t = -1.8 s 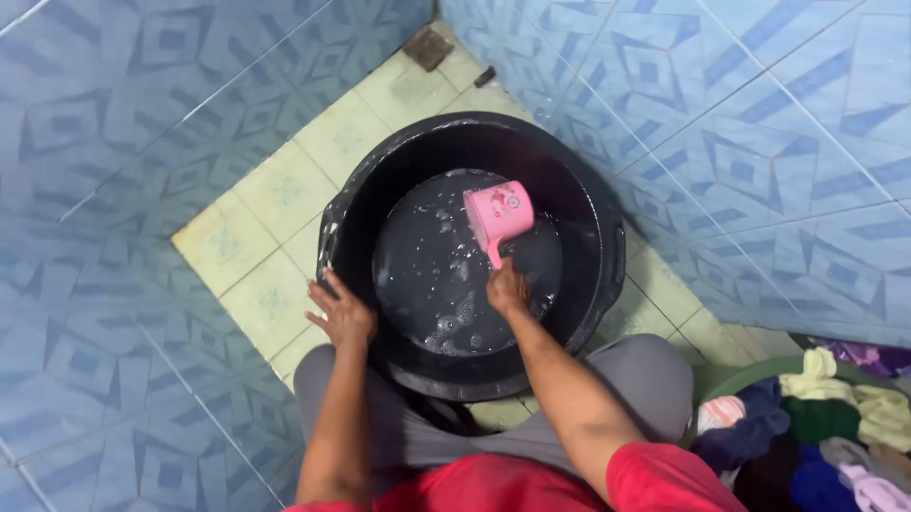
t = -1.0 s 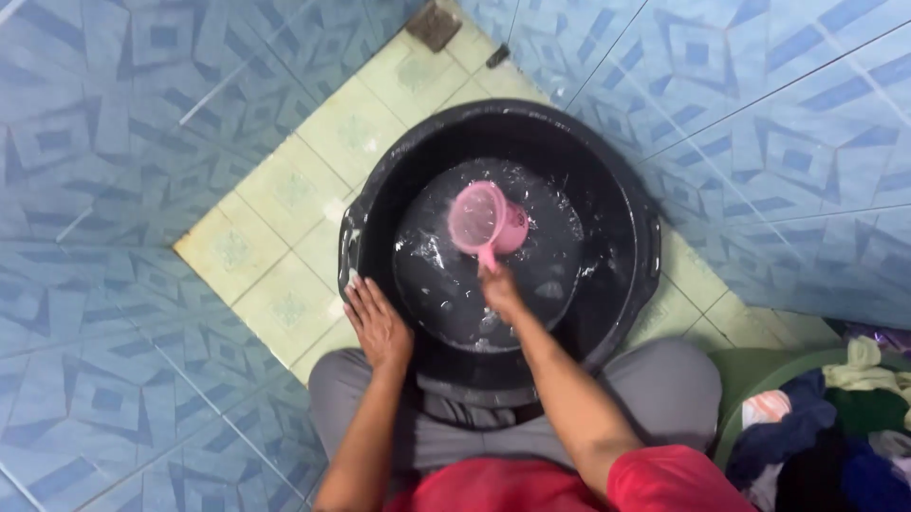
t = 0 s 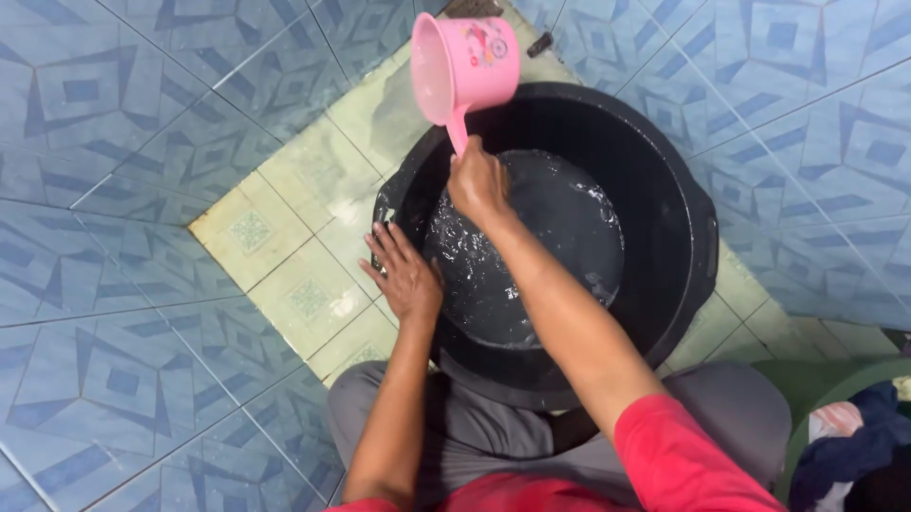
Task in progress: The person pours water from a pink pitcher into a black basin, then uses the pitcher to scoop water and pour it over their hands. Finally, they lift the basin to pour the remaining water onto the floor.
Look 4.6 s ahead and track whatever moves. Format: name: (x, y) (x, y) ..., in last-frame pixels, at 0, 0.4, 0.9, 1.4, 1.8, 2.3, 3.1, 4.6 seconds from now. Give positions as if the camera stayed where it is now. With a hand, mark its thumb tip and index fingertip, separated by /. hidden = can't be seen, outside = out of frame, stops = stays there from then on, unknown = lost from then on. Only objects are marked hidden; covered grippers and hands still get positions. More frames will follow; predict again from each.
pink plastic water dipper: (465, 67) (435, 75) (572, 195) (547, 187) (536, 199) (447, 209) (372, 123) (485, 207)
large black plastic basin: (544, 247) (544, 247) (534, 246) (534, 235) (533, 213) stops
left hand: (433, 259)/(386, 226) (462, 317)/(417, 286) (451, 335)/(401, 322) (422, 305)/(395, 279) (400, 248)/(378, 216) (414, 269)/(370, 252) (420, 269)/(382, 250) (416, 264)/(377, 242)
right hand: (454, 155)/(468, 153) (461, 181)/(461, 158) (521, 271)/(542, 264) (518, 256)/(531, 255) (510, 250)/(523, 251) (460, 246)/(458, 256) (386, 210)/(399, 204) (467, 255)/(482, 256)

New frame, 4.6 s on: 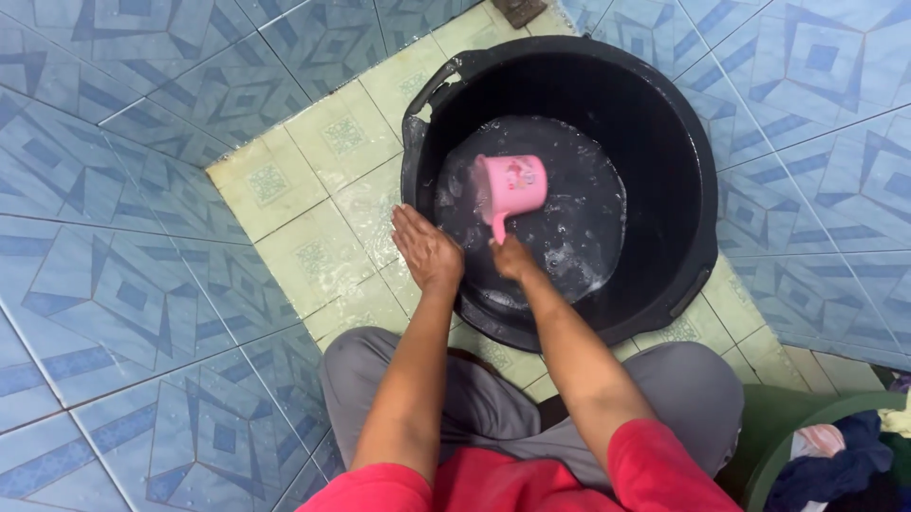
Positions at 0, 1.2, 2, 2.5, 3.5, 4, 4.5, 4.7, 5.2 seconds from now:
pink plastic water dipper: (510, 188) (423, 68) (584, 140) (517, 184) (461, 118) (389, 89) (528, 122) (605, 189) (555, 151)
left hand: (435, 232)/(400, 205) (438, 236)/(409, 201) (437, 239)/(406, 200) (441, 234)/(404, 201) (450, 236)/(407, 200) (463, 224)/(411, 202) (444, 240)/(431, 204) stops
right hand: (485, 233)/(498, 237) (419, 158)/(434, 157) (543, 198)/(556, 207) (491, 237)/(502, 243) (450, 198)/(460, 197) (406, 198)/(425, 189) (500, 200)/(515, 200) (555, 216)/(574, 224) (509, 194)/(522, 199)

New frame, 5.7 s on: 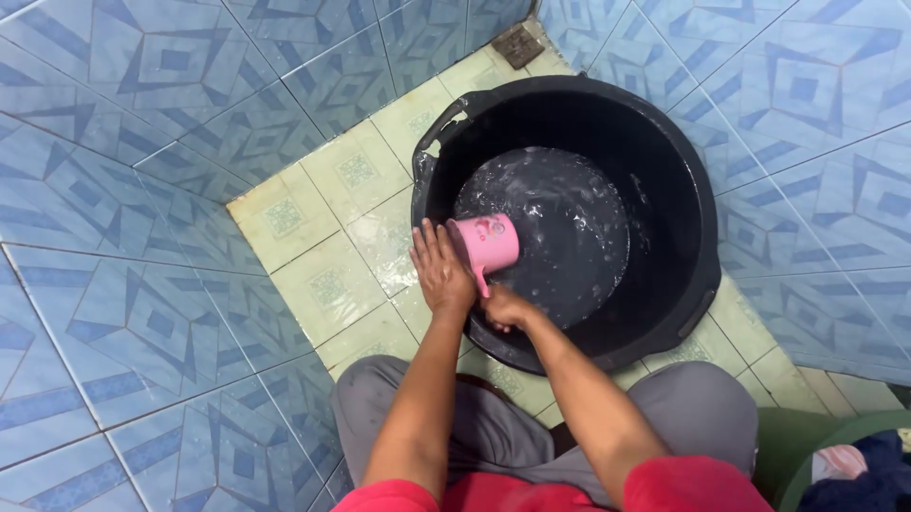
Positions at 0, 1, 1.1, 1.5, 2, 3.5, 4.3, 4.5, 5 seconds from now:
pink plastic water dipper: (485, 245) (426, 135) (412, 129) (425, 128) (609, 225) (411, 127) (607, 231) (603, 220) (494, 200)
right hand: (476, 295)/(481, 305) (422, 217)/(440, 214) (415, 220)/(435, 217) (443, 221)/(453, 203) (569, 279)/(585, 274) (417, 218)/(436, 213) (556, 260)/(566, 251) (532, 235)/(536, 231) (484, 257)/(487, 263)

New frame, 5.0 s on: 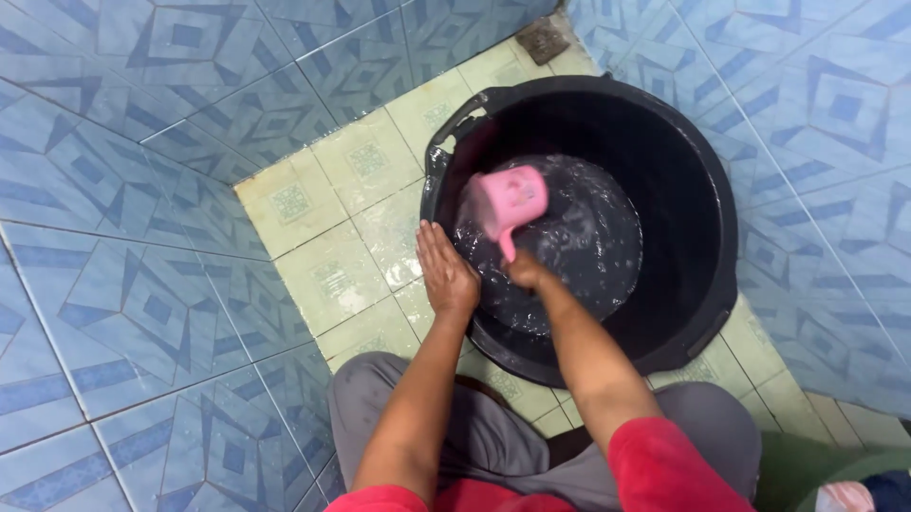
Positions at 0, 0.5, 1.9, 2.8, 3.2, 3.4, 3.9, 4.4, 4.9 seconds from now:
pink plastic water dipper: (508, 201) (498, 251) (624, 210) (564, 194) (495, 245) (492, 251) (493, 141) (441, 121) (552, 170)
right hand: (493, 258)/(496, 264) (506, 305)/(511, 306) (597, 270)/(609, 262) (531, 245)/(540, 263) (487, 300)/(497, 315) (500, 290)/(505, 305) (482, 221)/(491, 220) (443, 217)/(463, 213) (535, 243)/(550, 242)

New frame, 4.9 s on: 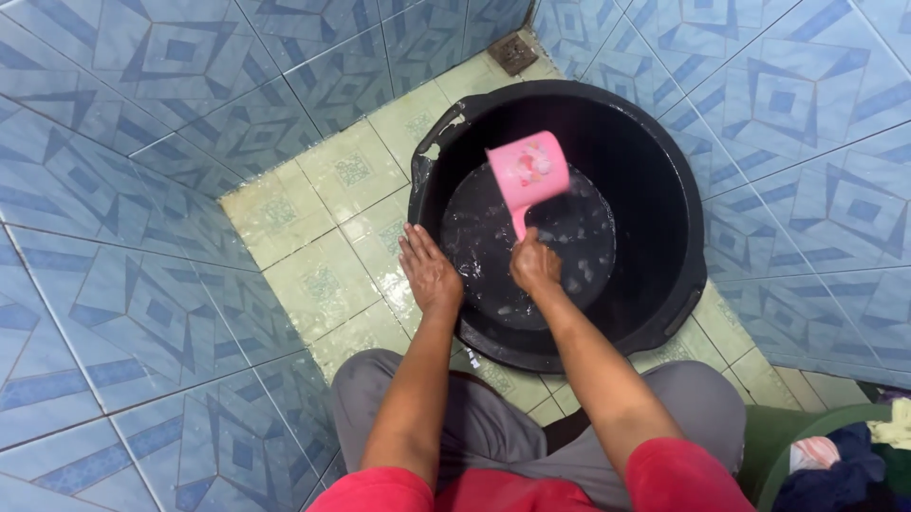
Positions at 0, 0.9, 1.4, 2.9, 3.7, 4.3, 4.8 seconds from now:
pink plastic water dipper: (528, 171) (500, 181) (474, 246) (343, 147) (505, 180) (469, 266) (449, 236)
left hand: (436, 262)/(414, 225) (404, 290)/(381, 250) (405, 275)/(383, 237) (413, 272)/(379, 243) (397, 291)/(375, 249) (403, 277)/(374, 242) (397, 284)/(373, 239)
right hand: (517, 240)/(531, 239) (507, 243)/(521, 238) (488, 302)/(496, 298) (378, 245)/(394, 227) (507, 245)/(512, 229) (491, 306)/(493, 292) (489, 279)/(488, 283)

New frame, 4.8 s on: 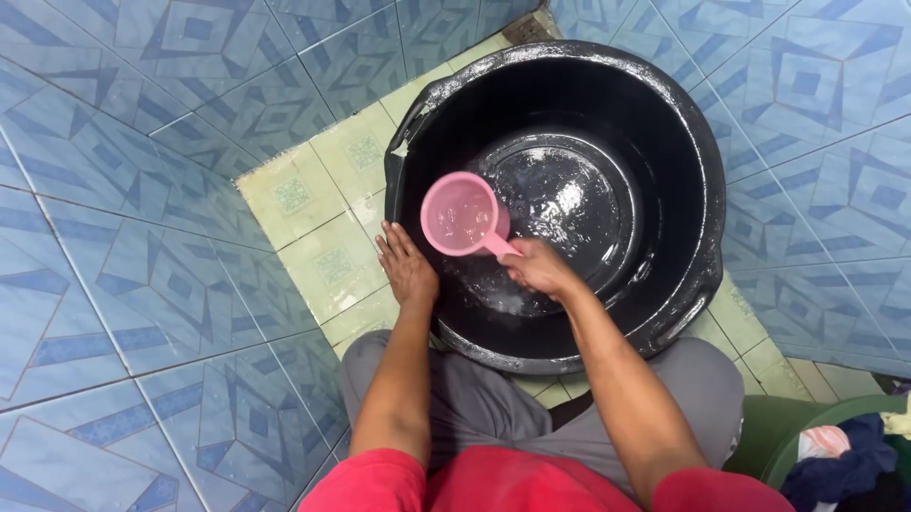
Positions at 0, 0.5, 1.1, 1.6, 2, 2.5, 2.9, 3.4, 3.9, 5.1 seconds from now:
pink plastic water dipper: (464, 215) (414, 141) (360, 134) (501, 145) (534, 163) (482, 238) (487, 270) (436, 168) (380, 141) (515, 156)
left hand: (412, 261)/(390, 217) (416, 250)/(390, 216) (432, 247)/(395, 218) (414, 265)/(391, 224) (415, 264)/(394, 222) (418, 251)/(395, 212) (418, 253)/(395, 211) (415, 252)/(388, 214) (428, 241)/(384, 215) (413, 266)/(399, 215)
right hand: (503, 257)/(501, 262) (430, 213)/(437, 202) (409, 222)/(403, 181) (501, 219)/(514, 196) (523, 223)/(532, 219) (510, 276)/(513, 271) (534, 275)/(540, 292) (470, 224)/(480, 217) (402, 224)/(415, 214) (519, 217)/(527, 215)

